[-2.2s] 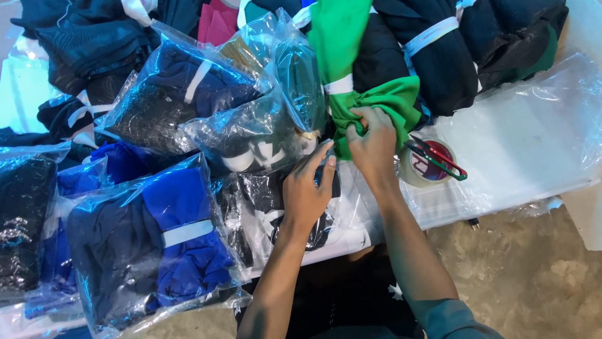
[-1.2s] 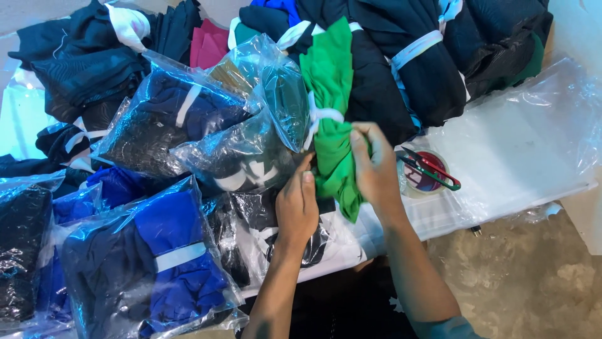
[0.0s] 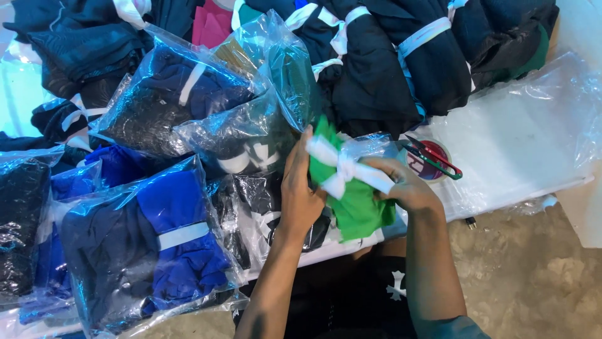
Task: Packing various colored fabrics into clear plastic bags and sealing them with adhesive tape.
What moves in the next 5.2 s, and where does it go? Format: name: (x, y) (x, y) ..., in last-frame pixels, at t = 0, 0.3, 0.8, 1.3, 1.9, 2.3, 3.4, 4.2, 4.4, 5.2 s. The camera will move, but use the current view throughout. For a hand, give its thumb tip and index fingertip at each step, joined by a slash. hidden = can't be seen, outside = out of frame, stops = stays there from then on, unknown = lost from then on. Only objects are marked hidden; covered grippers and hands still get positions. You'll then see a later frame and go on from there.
green fabric bundle with white tie: (350, 184) (332, 178) (312, 187) (331, 161) (297, 165) (293, 164) (374, 145) (381, 145) (369, 146) (371, 135)
left hand: (322, 170)/(310, 127) (318, 166)/(293, 135) (309, 168)/(272, 142) (309, 204)/(294, 147) (294, 173)/(275, 164) (278, 183)/(262, 162) (340, 174)/(335, 151) (338, 171)/(336, 168) (349, 179)/(333, 171) (329, 166)/(328, 187)
right hand: (374, 195)/(362, 166) (350, 179)/(339, 157) (334, 187)/(322, 159) (355, 157)/(350, 125) (343, 148)/(347, 124) (343, 147)/(336, 148) (363, 157)/(379, 129) (396, 146)/(392, 135) (397, 136)/(384, 138) (355, 156)/(394, 109)

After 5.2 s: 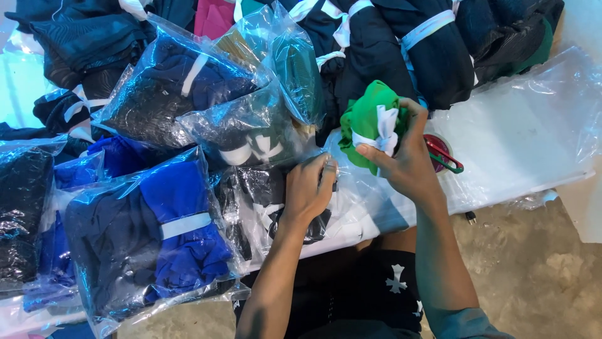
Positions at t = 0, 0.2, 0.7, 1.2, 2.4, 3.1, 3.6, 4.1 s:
green fabric bundle with white tie: (373, 127) (365, 124) (360, 130) (359, 147) (350, 161) (352, 174) (362, 168) (341, 180)
clear plastic bag with black fabric bundle: (322, 198) (322, 198) (320, 196) (319, 188) (320, 188) (324, 192) (327, 188) (326, 186)
left hand: (331, 159)/(330, 180) (329, 158)/(328, 186) (332, 153)/(328, 187) (324, 142)/(322, 173) (360, 187)/(336, 133) (364, 180)/(344, 138) (379, 176)/(350, 127) (395, 181)/(377, 129)
right hand: (357, 149)/(396, 101) (355, 149)/(387, 108) (368, 155)/(376, 111) (356, 160)/(376, 122) (356, 174)/(357, 148) (352, 173)/(357, 169) (386, 151)/(384, 154) (365, 173)/(356, 168)

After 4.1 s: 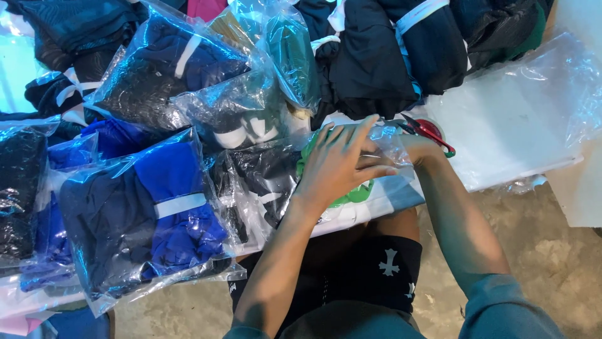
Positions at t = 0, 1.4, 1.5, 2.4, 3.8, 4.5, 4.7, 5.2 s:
green fabric bundle with white tie: (339, 169) (335, 186) (334, 187) (319, 187) (328, 178) (334, 172) (336, 168) (351, 166)
clear plastic bag with black fabric bundle: (325, 174) (323, 177) (324, 177) (325, 179) (319, 178) (322, 170) (329, 165) (351, 156)
left hand: (392, 170)/(375, 118) (367, 175)/(326, 126) (371, 174)/(330, 127) (366, 179)/(324, 126) (349, 151)/(315, 142) (347, 139)/(310, 138) (348, 141)/(314, 132) (318, 140)/(312, 129)
right hand: (363, 163)/(355, 159) (376, 161)/(367, 155) (373, 157)/(363, 150) (369, 115)/(361, 111) (388, 144)/(411, 116) (353, 159)/(360, 136) (359, 152)/(367, 129) (382, 137)/(389, 107)

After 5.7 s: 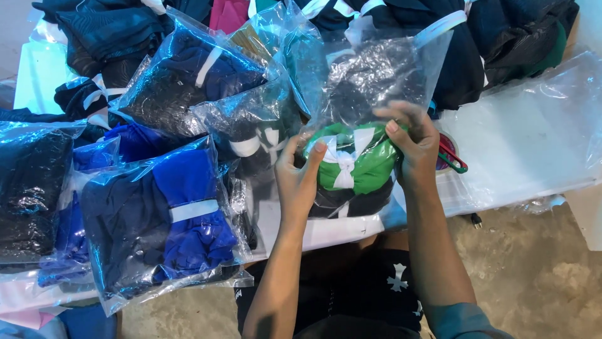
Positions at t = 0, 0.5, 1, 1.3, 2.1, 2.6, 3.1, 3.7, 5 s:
green fabric bundle with white tie: (352, 160) (348, 162) (348, 162) (347, 163) (344, 166) (345, 166) (341, 167) (337, 167) (336, 163)
clear plastic bag with black fabric bundle: (356, 146) (353, 146) (353, 146) (352, 147) (345, 144) (343, 143) (340, 147) (340, 149) (338, 158)
left hand: (325, 141)/(317, 131) (303, 132)/(309, 120) (305, 133)/(312, 122) (302, 129)/(309, 126) (279, 123)/(290, 128) (275, 122)/(280, 121) (274, 132)/(275, 123) (313, 138)/(310, 137) (294, 146)/(295, 141)
right hand: (388, 125)/(393, 106) (392, 125)/(390, 113) (390, 126)/(387, 115) (389, 126)/(386, 116) (396, 120)/(385, 118) (395, 119)/(385, 119) (389, 119)/(379, 117) (373, 127)/(368, 127) (379, 126)/(368, 121)

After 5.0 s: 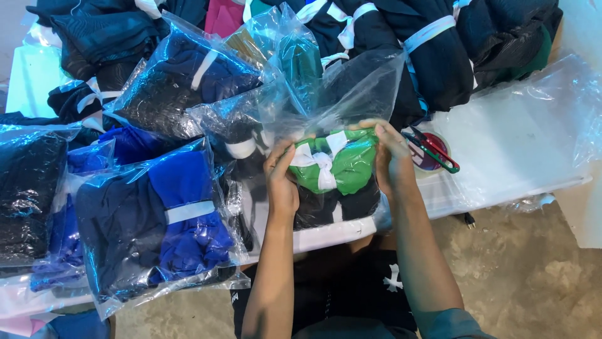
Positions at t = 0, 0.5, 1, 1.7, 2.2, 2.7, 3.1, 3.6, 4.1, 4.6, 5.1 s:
green fabric bundle with white tie: (332, 163) (330, 167) (332, 166) (335, 164) (334, 158) (321, 151) (316, 151) (313, 149) (313, 151) (315, 150) (320, 157)
clear plastic bag with black fabric bundle: (334, 158) (332, 176) (333, 175) (333, 178) (333, 171) (321, 163) (316, 165) (313, 163) (313, 164) (315, 164) (320, 168)
left hand: (291, 146)/(291, 142) (291, 147)/(292, 142) (275, 157)/(284, 168) (290, 151)/(287, 139) (319, 167)/(297, 151) (307, 168)/(292, 161) (307, 169)/(290, 165) (308, 167)/(288, 163) (313, 165)/(283, 161) (308, 170)/(285, 163) (296, 180)/(281, 164)
right hand: (374, 127)/(363, 121) (370, 132)/(362, 129) (374, 136)/(377, 136) (382, 139)/(393, 150) (383, 132)/(391, 141) (335, 168)/(370, 105) (335, 173)/(340, 137) (327, 185)/(329, 145) (326, 189)/(331, 144) (330, 186)/(357, 125) (349, 185)/(353, 139)

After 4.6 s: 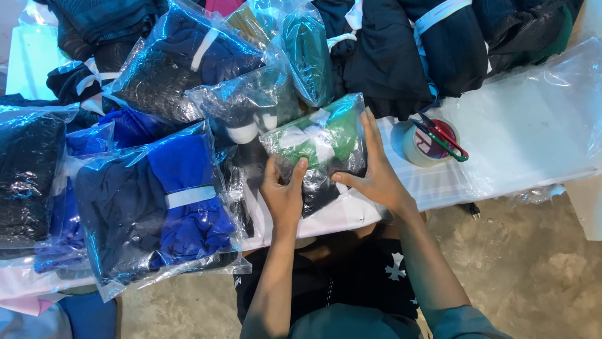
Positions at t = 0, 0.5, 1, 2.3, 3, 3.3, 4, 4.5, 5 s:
green fabric bundle with white tie: (318, 139) (323, 146) (326, 151) (329, 154) (324, 153) (324, 153) (326, 156) (327, 164) (379, 123)
clear plastic bag with black fabric bundle: (318, 153) (323, 158) (326, 162) (330, 166) (325, 162) (326, 162) (327, 167) (328, 175) (368, 135)
left hand: (310, 160)/(287, 152) (298, 169)/(283, 153) (299, 171)/(279, 150) (321, 179)/(311, 168) (326, 171)/(312, 164) (324, 171)/(312, 166) (327, 176)/(312, 168) (318, 188)/(298, 161) (316, 171)/(293, 150)
right hand: (332, 176)/(362, 114) (352, 176)/(358, 129) (360, 160)/(356, 152) (381, 147)/(375, 131) (362, 135)/(353, 156) (358, 134)/(352, 156) (366, 143)/(355, 158) (363, 178)/(355, 156) (401, 159)/(391, 147)

